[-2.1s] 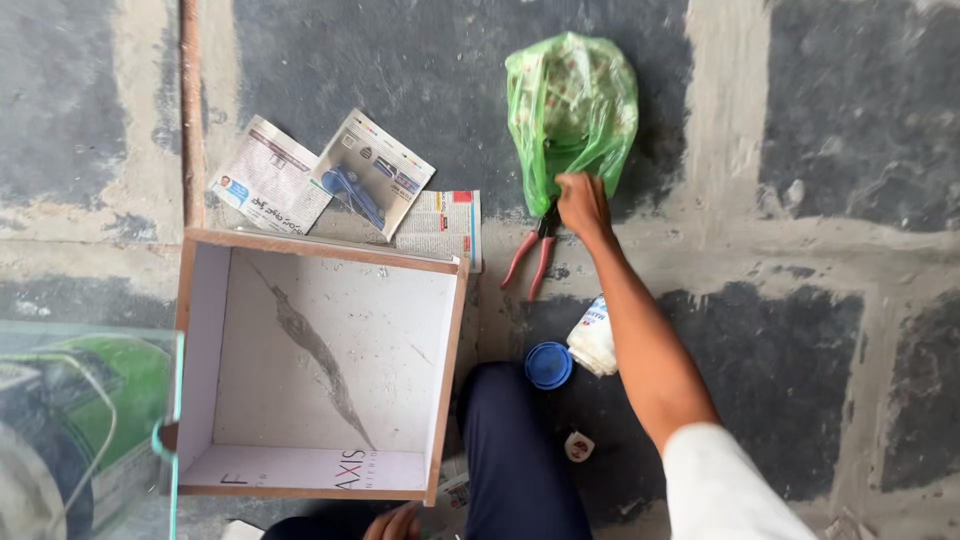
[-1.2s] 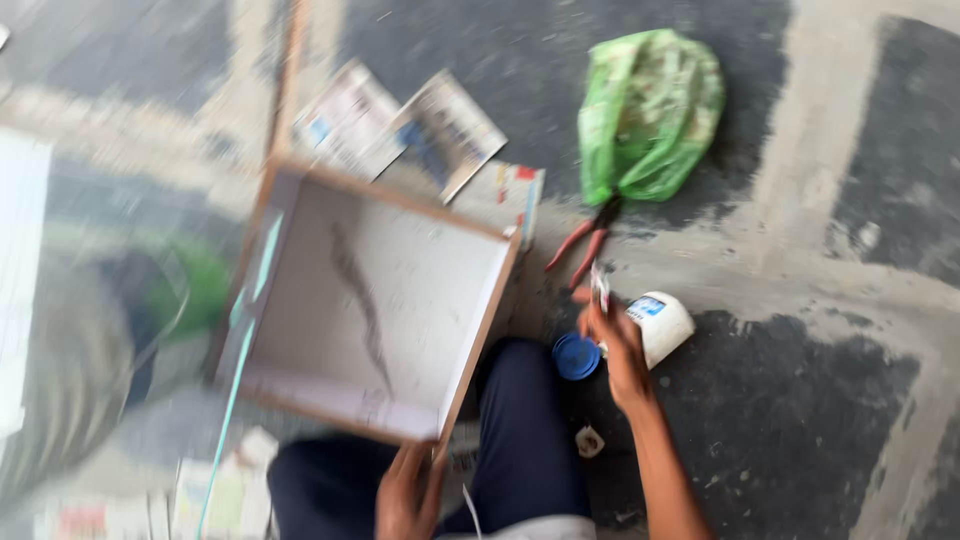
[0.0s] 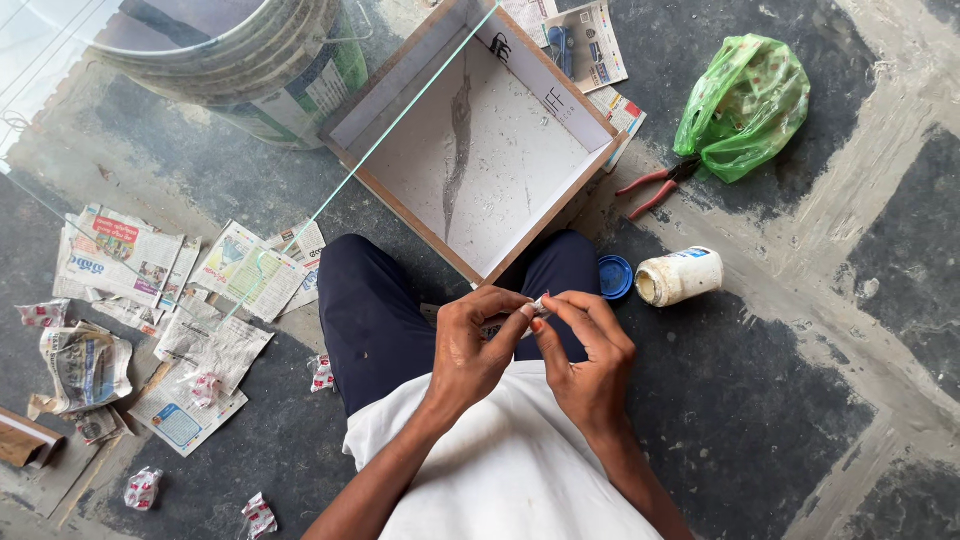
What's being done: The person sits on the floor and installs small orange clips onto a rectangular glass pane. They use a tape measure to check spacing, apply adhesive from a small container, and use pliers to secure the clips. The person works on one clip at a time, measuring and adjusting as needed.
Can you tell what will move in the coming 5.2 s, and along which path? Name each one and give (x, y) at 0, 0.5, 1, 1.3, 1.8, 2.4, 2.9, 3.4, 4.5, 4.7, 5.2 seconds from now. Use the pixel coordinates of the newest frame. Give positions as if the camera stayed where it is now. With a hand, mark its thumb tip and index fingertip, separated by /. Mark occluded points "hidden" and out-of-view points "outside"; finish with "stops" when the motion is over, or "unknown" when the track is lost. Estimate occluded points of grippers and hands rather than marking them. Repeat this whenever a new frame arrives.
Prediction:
small red and white plastic wrapper: (538, 309) (529, 323) (527, 341) (512, 337) (536, 334) (543, 331) (533, 339) hidden (509, 305) (508, 299) (585, 314)
left hand: (528, 306)/(533, 300) (529, 314)/(526, 314) (521, 331)/(522, 329) (511, 308)/(513, 328) (533, 300)/(540, 317) (524, 312)/(529, 345) (532, 317)/(518, 340) (497, 297)/(504, 305) (493, 288)/(483, 299) (490, 277)/(482, 289) (583, 286)/(585, 282)
right hand: (537, 318)/(547, 297) (545, 320)/(540, 321) (543, 340)/(542, 340) (518, 364)/(518, 361) (556, 325)/(549, 332) (551, 346)/(542, 349) (545, 335)/(542, 334) (505, 336)/(513, 324) (505, 307)/(507, 302) (500, 306)/(508, 295) (640, 297)/(651, 281)

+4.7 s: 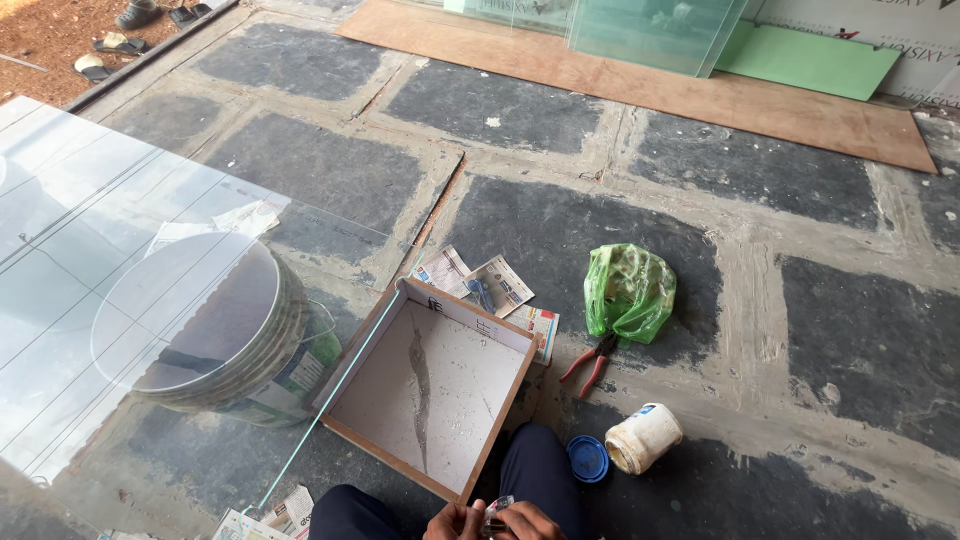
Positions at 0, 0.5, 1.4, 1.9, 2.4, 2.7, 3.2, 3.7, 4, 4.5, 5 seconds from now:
orange metal clip: hidden (588, 461) outside (300, 530) (275, 522) (278, 525) (279, 528) (277, 527) (277, 529) outside outside
orange metal clip: hidden hidden (307, 392) (259, 376) stops
small red and white plastic wrapper: (497, 513) (567, 501) hidden hidden hidden hidden hidden hidden hidden hidden (606, 521)
left hand: (477, 496)/(473, 511) (552, 473)/(556, 470) outside outside/(299, 533) outside/(273, 536) outside/(269, 537) outside outside outside outside outside
right hand: (486, 520)/(492, 506) (603, 467)/(611, 449) (312, 382)/(313, 362) (318, 533)/(323, 522) (297, 520)/(298, 509) (302, 517)/(304, 517) outside/(285, 536) (284, 538)/(282, 538) (282, 536)/(282, 539) outside/(310, 539) outside

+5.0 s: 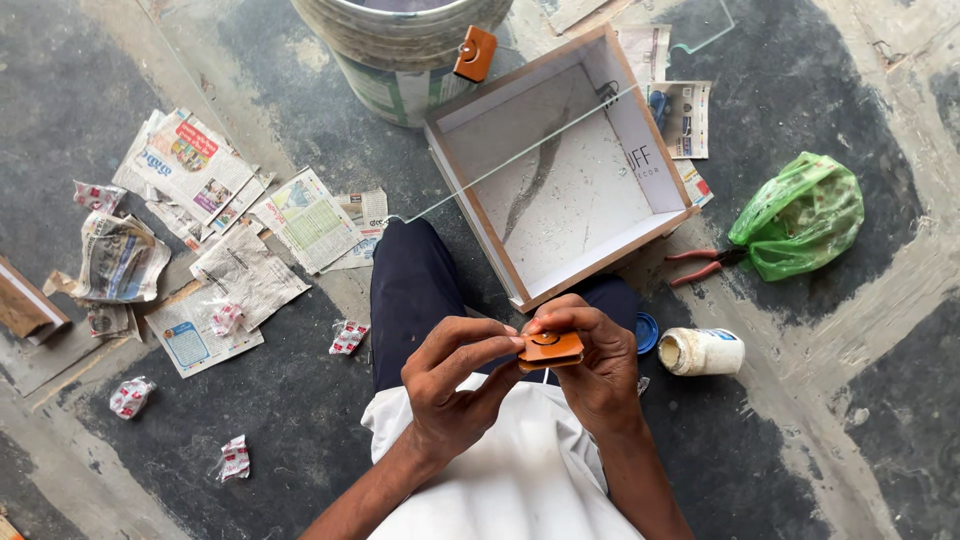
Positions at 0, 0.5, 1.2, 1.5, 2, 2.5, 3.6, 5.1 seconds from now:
orange metal clip: (550, 349) (579, 377) (587, 394) (586, 377) (587, 382) (500, 289) (424, 246) (416, 229)
left hand: (531, 363)/(519, 342) (567, 389)/(559, 364) (602, 408)/(598, 389) (608, 388)/(601, 370) (595, 387)/(595, 371) (484, 301)/(491, 292) (387, 251)/(398, 247) (372, 244)/(382, 233)
right hand: (550, 356)/(546, 323) (569, 380)/(571, 352) (591, 402)/(599, 389) (591, 385)/(593, 380) (596, 377)/(603, 364) (517, 299)/(507, 290) (439, 245)/(437, 250) (427, 242)/(418, 252)

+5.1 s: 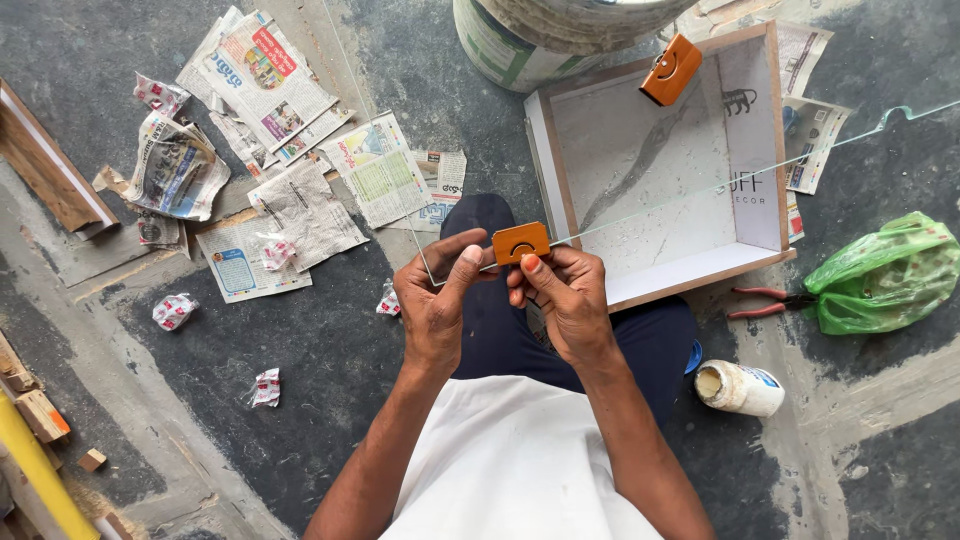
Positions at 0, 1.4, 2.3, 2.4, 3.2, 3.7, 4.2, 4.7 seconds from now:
left hand: (475, 253)/(482, 238) (481, 247)/(486, 233) (479, 251)/(481, 238) (479, 251)/(481, 237) (482, 252)/(484, 241) (473, 257)/(480, 240) (489, 326)/(498, 327) (570, 358)/(568, 341)
right hand: (531, 262)/(515, 266) (528, 254)/(515, 251) (546, 258)/(517, 258) (545, 256)/(519, 256) (541, 265)/(520, 255) (524, 288)/(514, 262) (745, 444)/(751, 442) (629, 414)/(639, 412)

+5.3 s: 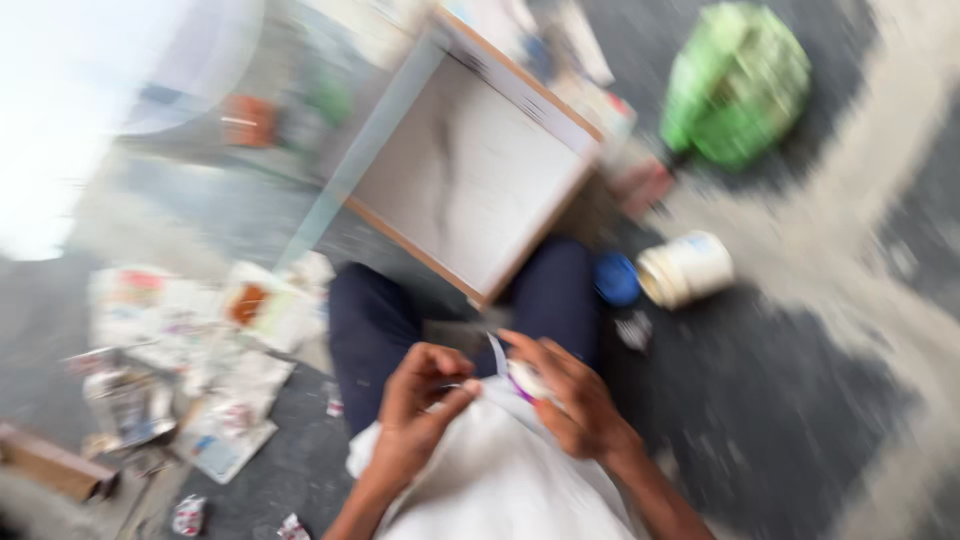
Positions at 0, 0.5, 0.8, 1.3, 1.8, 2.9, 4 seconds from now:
purple and white tape measure: (528, 380) (498, 303) (411, 268) (507, 301) (506, 297) (405, 370) (390, 373)
left hand: (479, 389)/(460, 370) (445, 320)/(433, 312) outside (397, 258)/(416, 270) (11, 54)/(36, 68) outside/(5, 103) outside/(7, 112)
right hand: (548, 409)/(518, 337) (513, 278)/(513, 252) (503, 275)/(511, 253) (519, 273)/(531, 259) (532, 306)/(529, 304) (385, 334)/(376, 340) (367, 339)/(365, 346)

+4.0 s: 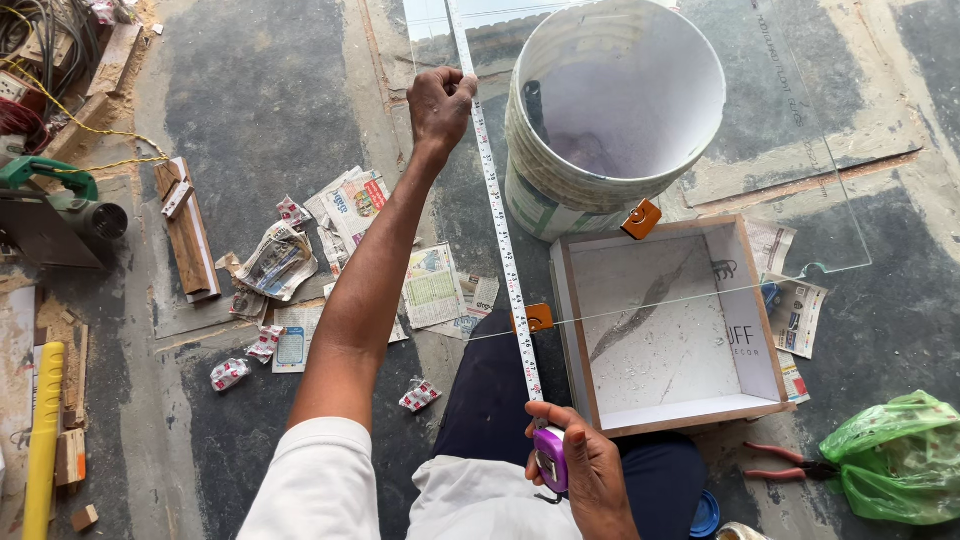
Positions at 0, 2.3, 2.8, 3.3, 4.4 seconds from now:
orange metal clip: (533, 318) (533, 318) (533, 318) (533, 318) (457, 291)
purple and white tape measure: (552, 457) (563, 477) (552, 458) (571, 381) outside
right hand: (583, 427)/(533, 412) (584, 455)/(549, 436) (549, 448)/(554, 410) (566, 368)/(569, 359) outside

